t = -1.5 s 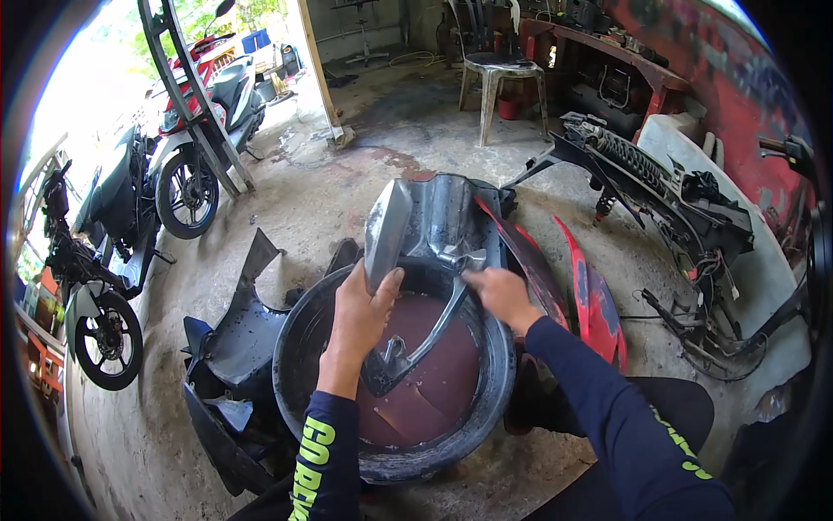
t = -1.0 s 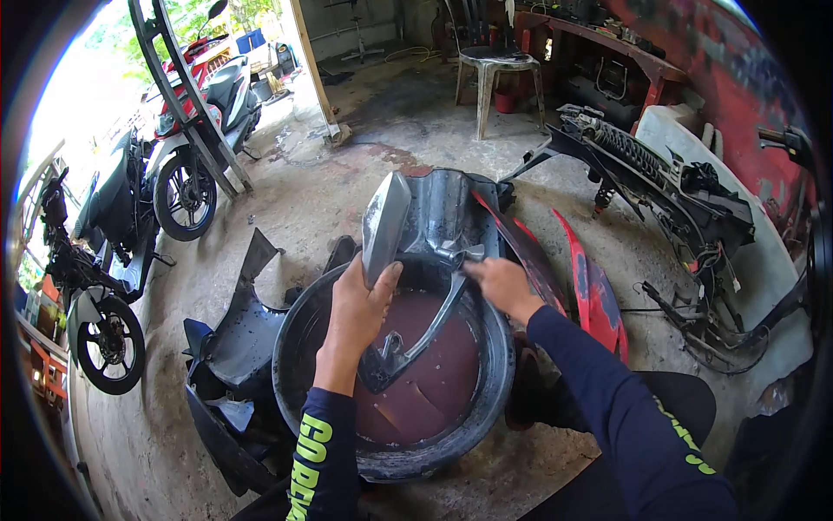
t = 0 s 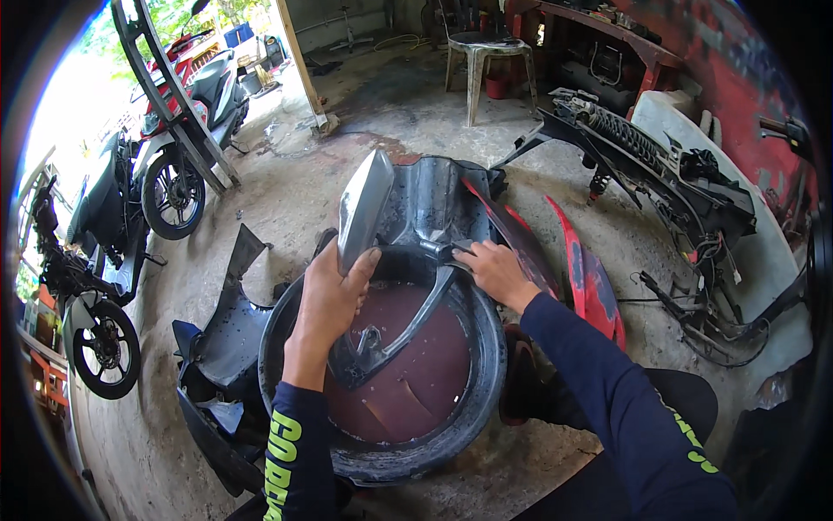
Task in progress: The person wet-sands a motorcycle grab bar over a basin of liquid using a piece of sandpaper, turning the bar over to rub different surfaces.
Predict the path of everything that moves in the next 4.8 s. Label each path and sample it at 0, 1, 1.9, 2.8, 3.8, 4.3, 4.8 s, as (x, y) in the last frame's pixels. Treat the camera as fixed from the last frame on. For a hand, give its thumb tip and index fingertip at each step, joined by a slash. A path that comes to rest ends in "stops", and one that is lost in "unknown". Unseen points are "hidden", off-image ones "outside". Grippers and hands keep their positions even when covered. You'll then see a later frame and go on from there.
grey U-shaped motorcycle grab bar: (432, 250) (427, 254) (425, 252) (422, 251) (433, 256) (425, 242) (386, 342)
small dark piece of sandpaper: (457, 253) (456, 253) (452, 257) (449, 259) (409, 338) (411, 342) hidden
left hand: (376, 250)/(362, 260) (391, 246)/(372, 254) (382, 250)/(368, 257) (378, 250)/(362, 260) (362, 263)/(352, 272) (357, 279)/(353, 297) (279, 311)/(289, 321)
right hand: (472, 258)/(455, 249) (474, 263)/(458, 250) (458, 283)/(440, 269) (466, 274)/(448, 262) (420, 339)/(409, 327) (408, 340)/(409, 349) (435, 268)/(426, 273)

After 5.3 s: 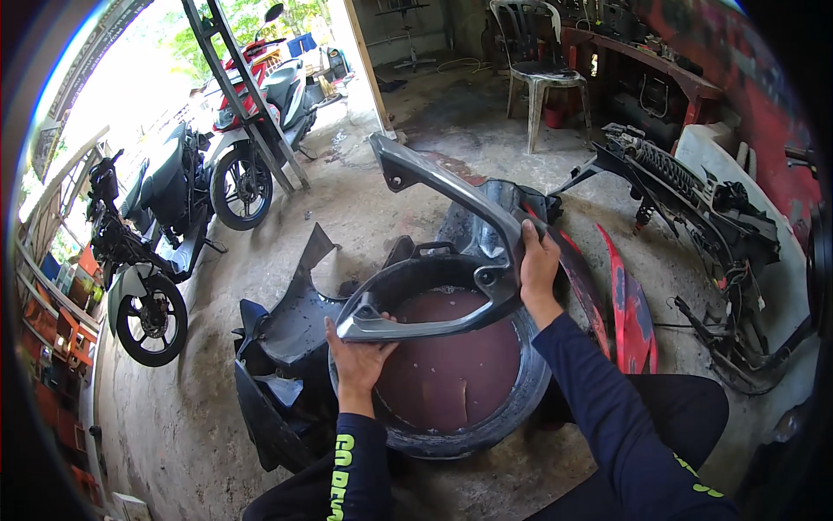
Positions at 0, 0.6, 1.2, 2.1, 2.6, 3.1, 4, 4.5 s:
grey U-shaped motorcycle grab bar: (505, 280) (527, 251) (508, 233) (503, 227) (509, 236) (528, 260) stops
small dark piece of sandpaper: hidden hidden (461, 314) (488, 256) (490, 275) (494, 313) (495, 307) (499, 299)
left hand: (330, 317)/(362, 305) (430, 338)/(439, 356) (420, 324)/(442, 338) (413, 322)/(436, 336) (419, 323)/(438, 343) (439, 334)/(447, 358) (432, 330)/(436, 355) (435, 327)/(438, 355)
right hand: (527, 217)/(516, 222) (527, 212)/(519, 220) (468, 325)/(460, 310) (488, 283)/(479, 268) (503, 284)/(494, 270) (510, 310)/(502, 295) (501, 308)/(495, 299) (506, 302)/(499, 294)

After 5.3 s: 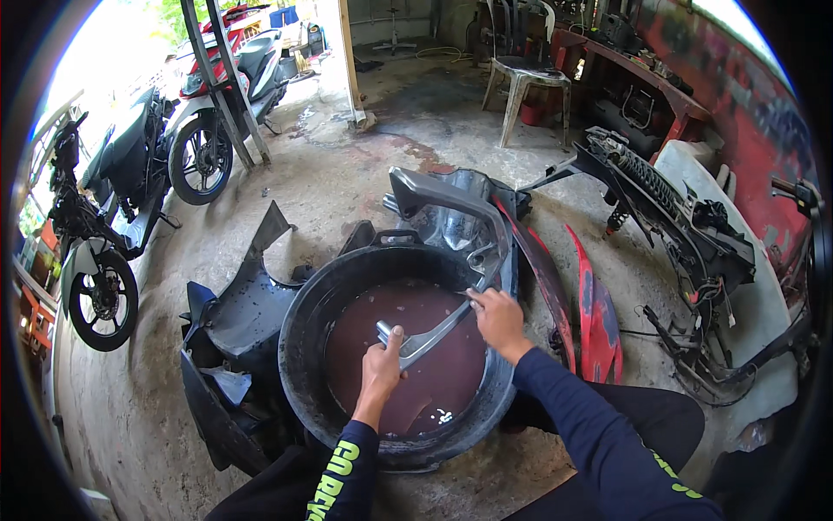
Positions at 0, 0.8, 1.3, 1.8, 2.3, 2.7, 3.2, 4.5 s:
small dark piece of sandpaper: (469, 294) (435, 334) (431, 333) (424, 333) (427, 332) (463, 303) (445, 319) (468, 308)
right hand: (466, 311)/(462, 299) (463, 325)/(449, 310) (447, 342)/(436, 326) (441, 345)/(427, 329) (444, 341)/(434, 324) (470, 297)/(467, 281) (449, 322)/(449, 307) (466, 312)/(460, 297)

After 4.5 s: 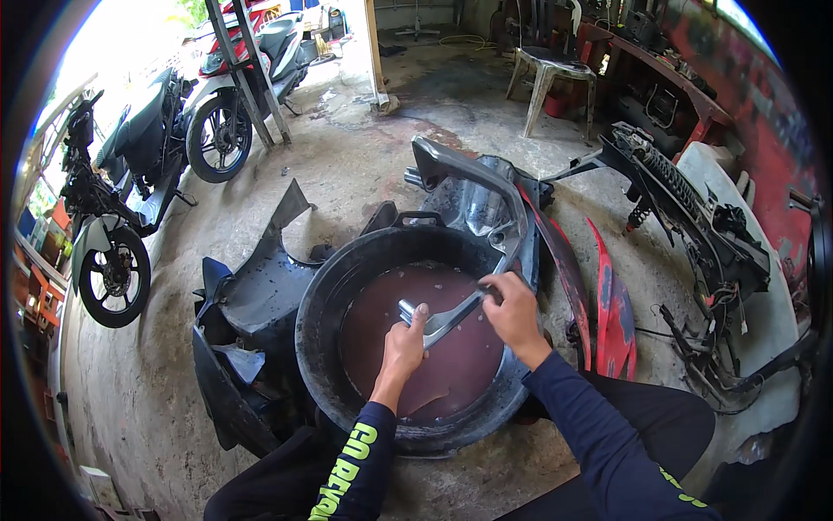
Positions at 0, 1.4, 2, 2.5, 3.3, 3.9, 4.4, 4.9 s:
small dark piece of sandpaper: (491, 292) (494, 283) (466, 310) (458, 308) (490, 283) (462, 310) (449, 319) (457, 310)
right hand: (488, 296)/(483, 280) (488, 302)/(484, 290) (473, 321)/(460, 304) (471, 316)/(460, 301) (476, 310)/(471, 290) (468, 319)/(461, 304) (459, 336)/(450, 316) (465, 322)/(454, 306)

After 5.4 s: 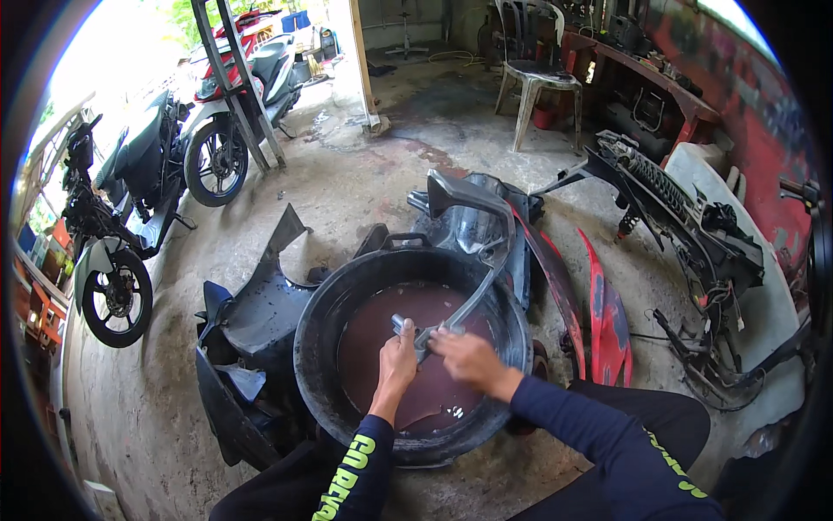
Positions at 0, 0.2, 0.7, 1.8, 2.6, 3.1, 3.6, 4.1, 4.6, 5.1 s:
small dark piece of sandpaper: (442, 331) (446, 331) (462, 312) (460, 307) (470, 299) (462, 313) (457, 319) (463, 307) (461, 306) (466, 301)
right hand: (455, 344)/(442, 331) (456, 345)/(448, 329) (464, 330)/(457, 315) (460, 325)/(452, 309) (465, 320)/(457, 306) (453, 340)/(447, 325) (451, 344)/(447, 328) (462, 331)/(456, 312) stops

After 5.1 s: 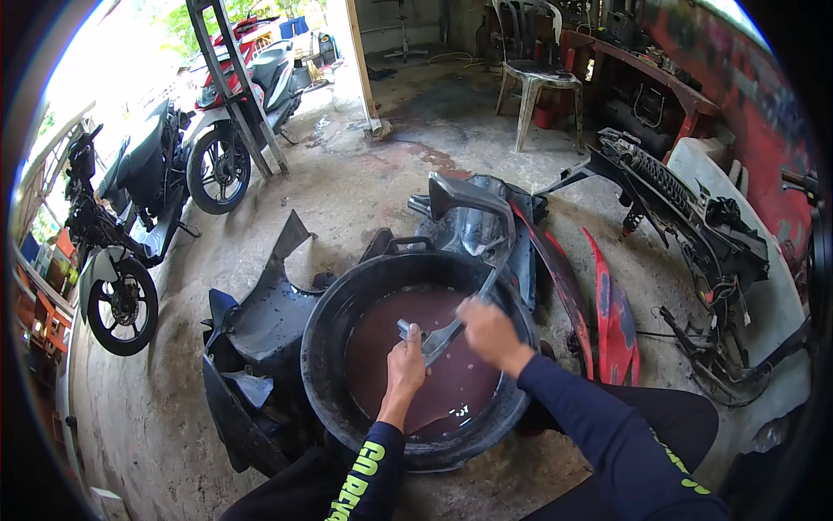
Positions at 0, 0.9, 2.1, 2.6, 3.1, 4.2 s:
small dark piece of sandpaper: (466, 305) (444, 337) (453, 327) (457, 320) (460, 319) (440, 338)
right hand: (461, 332)/(454, 313) (452, 353)/(441, 336) (454, 341)/(448, 331) (456, 341)/(449, 330) (456, 341)/(450, 326) (452, 348)/(440, 332)

